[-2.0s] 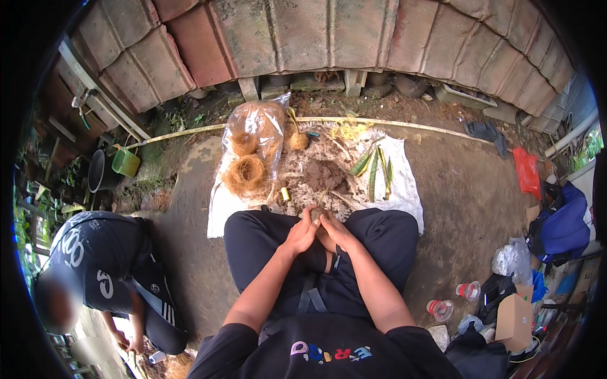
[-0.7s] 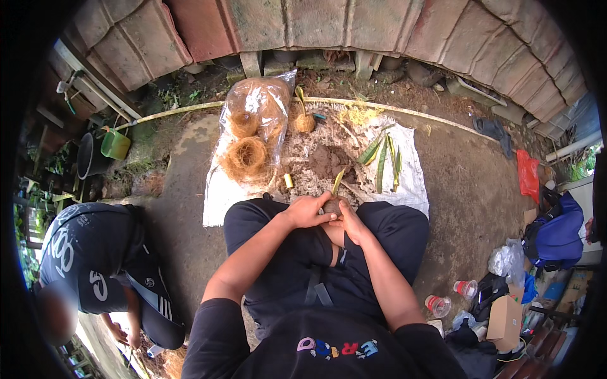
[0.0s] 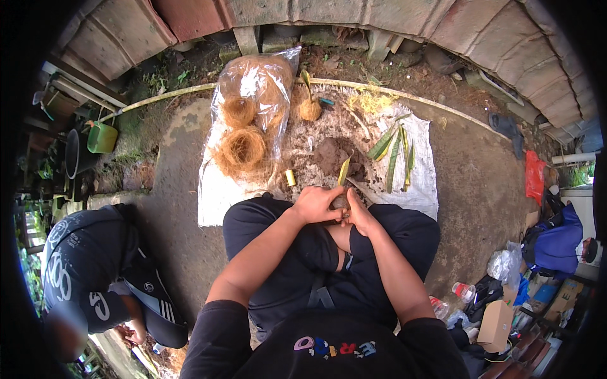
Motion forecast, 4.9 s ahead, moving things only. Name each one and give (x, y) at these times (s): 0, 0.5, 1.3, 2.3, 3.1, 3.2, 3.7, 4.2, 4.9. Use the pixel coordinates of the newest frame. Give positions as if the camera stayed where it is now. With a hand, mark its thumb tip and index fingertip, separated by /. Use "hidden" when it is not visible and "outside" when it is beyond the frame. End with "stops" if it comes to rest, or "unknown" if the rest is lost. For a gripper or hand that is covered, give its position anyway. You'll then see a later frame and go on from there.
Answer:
soil ball with a leaf cutting: (339, 201) (339, 201) (340, 197) (335, 191) (337, 190) (338, 189) (343, 186) (330, 205) (326, 218)
left hand: (344, 214)/(339, 192) (341, 216)/(336, 191) (344, 211)/(337, 180) (332, 192)/(326, 189) (343, 202)/(330, 178) (343, 203)/(331, 178) (340, 202)/(337, 174) (320, 197)/(325, 188) (312, 201)/(329, 205)
right hand: (349, 188)/(338, 193) (348, 188)/(338, 190) (358, 182)/(337, 186) (337, 191)/(331, 189) (344, 183)/(336, 185) (345, 183)/(338, 186) (356, 178)/(344, 173) (342, 209)/(339, 188) (322, 232)/(328, 212)

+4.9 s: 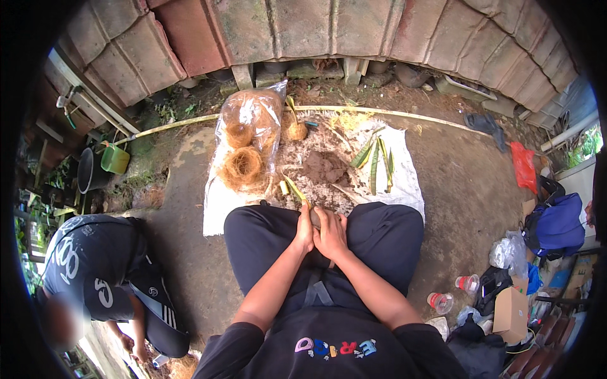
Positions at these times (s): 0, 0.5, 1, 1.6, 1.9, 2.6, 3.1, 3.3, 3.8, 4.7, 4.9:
soil ball with a leaf cutting: (316, 217) (319, 219) (321, 216) (318, 210) (321, 211) (322, 218) (322, 219) (322, 216) (325, 220) (327, 205) (322, 210)
left hand: (303, 203)/(319, 208) (309, 200)/(328, 209) (310, 200)/(328, 210) (302, 203)/(327, 207) (305, 202)/(322, 206) (312, 203)/(327, 208) (310, 203)/(322, 207) (304, 203)/(324, 205) (321, 212)/(324, 211) (316, 206)/(329, 210) (306, 200)/(322, 203)
right hand: (314, 230)/(317, 208) (316, 228)/(320, 208) (314, 222)/(319, 208) (316, 219)/(323, 198) (316, 219)/(327, 200) (315, 227)/(321, 206) (314, 228)/(321, 205) (312, 228)/(324, 201) (317, 223)/(323, 207) (322, 214)/(333, 197) (317, 221)/(328, 201)

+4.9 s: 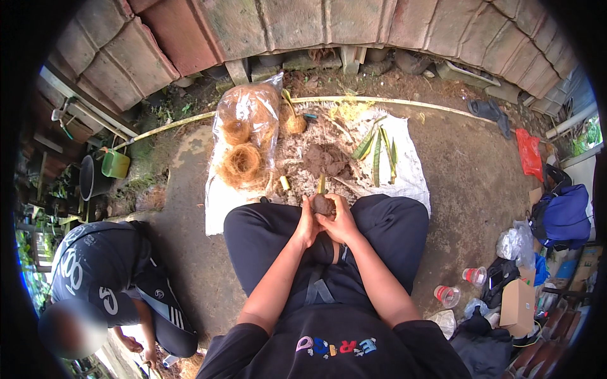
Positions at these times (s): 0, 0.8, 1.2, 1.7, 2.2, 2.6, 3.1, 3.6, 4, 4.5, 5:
soil ball with a leaf cutting: (323, 205) (321, 215) (321, 213) (307, 205) (294, 203) (283, 197) (270, 194) (282, 191) (285, 194) (280, 194) (280, 191)
left hand: (307, 196)/(323, 197) (313, 195)/(326, 202) (312, 196)/(325, 200) (291, 194)/(311, 193) (265, 198)/(297, 190) (256, 197)/(285, 186) (247, 193)/(270, 180) (259, 187)/(284, 180) (262, 188)/(288, 183) (259, 190)/(283, 182) (260, 188)/(283, 181)
right hand: (319, 216)/(330, 196) (318, 224)/(318, 204) (318, 222)/(317, 201) (323, 206)/(324, 182) (351, 184)/(356, 178) (349, 184)/(357, 180) (332, 202)/(338, 200) (326, 210)/(333, 209) (335, 191)/(343, 195) (330, 184)/(337, 187) (326, 197)/(333, 198)

